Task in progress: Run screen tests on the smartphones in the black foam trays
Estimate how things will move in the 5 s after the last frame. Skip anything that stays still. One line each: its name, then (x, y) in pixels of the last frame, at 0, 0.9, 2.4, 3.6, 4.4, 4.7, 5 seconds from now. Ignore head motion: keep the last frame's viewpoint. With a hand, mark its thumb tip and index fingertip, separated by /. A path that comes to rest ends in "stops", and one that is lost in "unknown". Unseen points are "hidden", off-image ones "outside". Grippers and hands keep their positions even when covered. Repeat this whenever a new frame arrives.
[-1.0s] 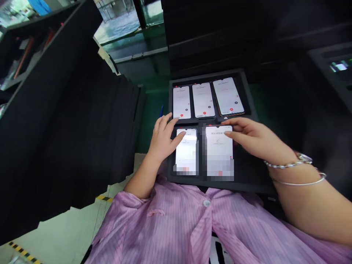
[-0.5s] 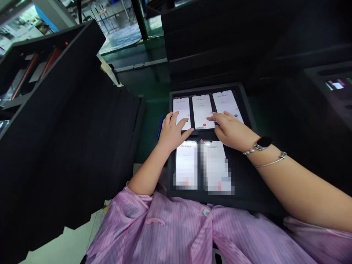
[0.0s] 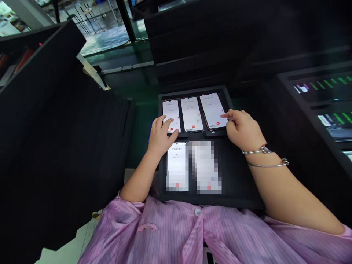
left hand: (176, 130)/(173, 121) (170, 133)/(171, 129) (177, 186)/(167, 158) (176, 153)/(167, 136) (175, 181)/(169, 159) (176, 181)/(171, 160) (177, 179)/(174, 164)
right hand: (231, 123)/(222, 118) (204, 134)/(194, 129) (228, 201)/(217, 200) (197, 142)/(191, 131) (209, 200)/(205, 178) (213, 192)/(211, 166) (211, 190)/(208, 168)

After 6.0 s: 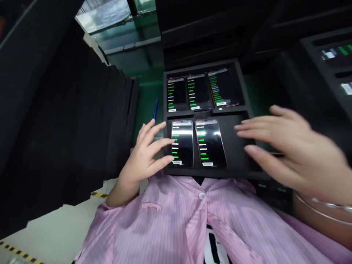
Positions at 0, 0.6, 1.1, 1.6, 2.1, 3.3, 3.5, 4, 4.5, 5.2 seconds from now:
left hand: (172, 158)/(173, 145) (179, 146)/(175, 135) (179, 161)/(175, 142) (178, 159)/(177, 143) (177, 130)/(171, 115) (171, 108)/(167, 100) (169, 107)/(167, 100) (168, 106)/(169, 101) (168, 108)/(166, 100) (174, 156)/(173, 140)
right hand: (248, 149)/(236, 140) (218, 144)/(209, 136) (229, 163)/(217, 152) (221, 161)/(214, 152) (217, 123)/(212, 110) (229, 85)/(221, 83) (235, 88)/(226, 87) (231, 89)/(221, 94) (231, 91)/(223, 93) (214, 172)/(213, 153)

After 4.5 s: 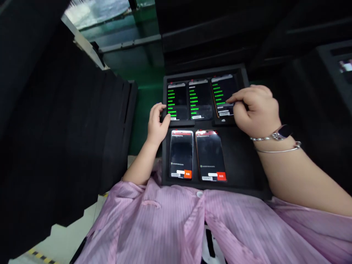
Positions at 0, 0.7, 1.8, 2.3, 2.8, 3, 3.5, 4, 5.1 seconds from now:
left hand: (168, 118)/(166, 110) (173, 170)/(173, 154) (174, 122)/(169, 111) (173, 123)/(170, 109) (173, 123)/(169, 107) (174, 135)/(167, 119) (176, 177)/(174, 164) (178, 178)/(176, 161) unknown
right hand: (237, 106)/(228, 108) (215, 191)/(215, 174) (213, 123)/(215, 112) (201, 124)/(199, 112) (197, 122)/(199, 106) (200, 124)/(200, 113) (238, 142)/(234, 123) (221, 182)/(216, 176) (213, 137)/(211, 132)

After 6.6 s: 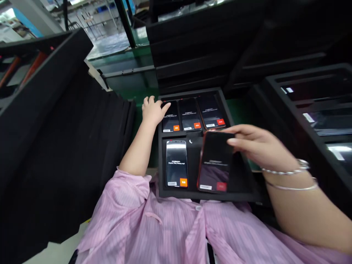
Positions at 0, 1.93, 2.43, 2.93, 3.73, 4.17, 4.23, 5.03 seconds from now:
orange-edged smartphone: (216, 161) (205, 164) stops
orange-edged smartphone: (211, 111) hidden (256, 88) (209, 108) (214, 112) stops
dark-framed smartphone: (190, 114) (190, 114) (191, 104) (82, 136) (193, 114) stops
left hand: (169, 105)/(164, 104) (187, 101)/(178, 100) (179, 102)/(166, 81) (108, 72)/(107, 45) (170, 121)/(156, 105) (168, 134)/(162, 120) (168, 134)/(163, 121) (170, 178)/(166, 157)

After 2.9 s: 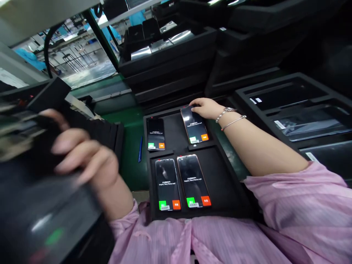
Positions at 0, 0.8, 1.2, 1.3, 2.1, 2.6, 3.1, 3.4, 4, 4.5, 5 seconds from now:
dark-framed smartphone: (47, 202) (177, 135) stops
left hand: (81, 124)/(81, 99) (156, 143)/(142, 129) (157, 155)/(150, 142) (157, 156)/(151, 143) (164, 203)/(157, 180) (164, 212)/(164, 201) (167, 199)/(165, 177) (167, 194)/(163, 177) (175, 141)/(177, 130) (174, 142)/(176, 131) (166, 201)/(162, 186)
right hand: (192, 109)/(188, 106) (199, 113)/(196, 105) (195, 145)/(190, 144) (190, 147)/(184, 144) (210, 220)/(201, 221) (216, 218)/(207, 217) (206, 195)/(196, 179) (205, 197)/(195, 183) (179, 145)/(174, 134) (182, 148)/(176, 137) (207, 207)/(198, 195)

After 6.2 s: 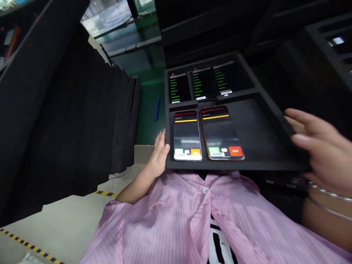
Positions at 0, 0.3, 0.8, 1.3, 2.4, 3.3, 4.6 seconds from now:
blue-edged smartphone: (187, 135) (187, 138) (187, 138) (187, 138) (178, 135) (189, 141) (187, 139)
orange-edged smartphone: (221, 133) (213, 136) (213, 136) (213, 136) (216, 132) (222, 141) (213, 137)
orange-edged smartphone: (228, 78) (226, 82) (226, 82) (226, 82) (238, 61) (234, 77) (224, 82)
dark-framed smartphone: (203, 84) (203, 87) (203, 87) (203, 87) (206, 75) (208, 79) (202, 87)
dark-framed smartphone: (179, 88) (180, 91) (180, 91) (180, 91) (178, 84) (183, 77) (182, 91)
black foam tray: (215, 102) (210, 108) (209, 109) (209, 109) (212, 95) (217, 104) (209, 108)
left hand: (166, 145)/(166, 129) (179, 156)/(169, 132) (181, 156)/(171, 132) (183, 153)/(177, 134) (158, 142)/(156, 126) (171, 158)/(163, 150) (176, 153)/(177, 142)
right hand: (280, 135)/(281, 112) (252, 152)/(281, 120) (222, 164)/(216, 147) (216, 157)/(216, 138) (299, 133)/(314, 97) unknown

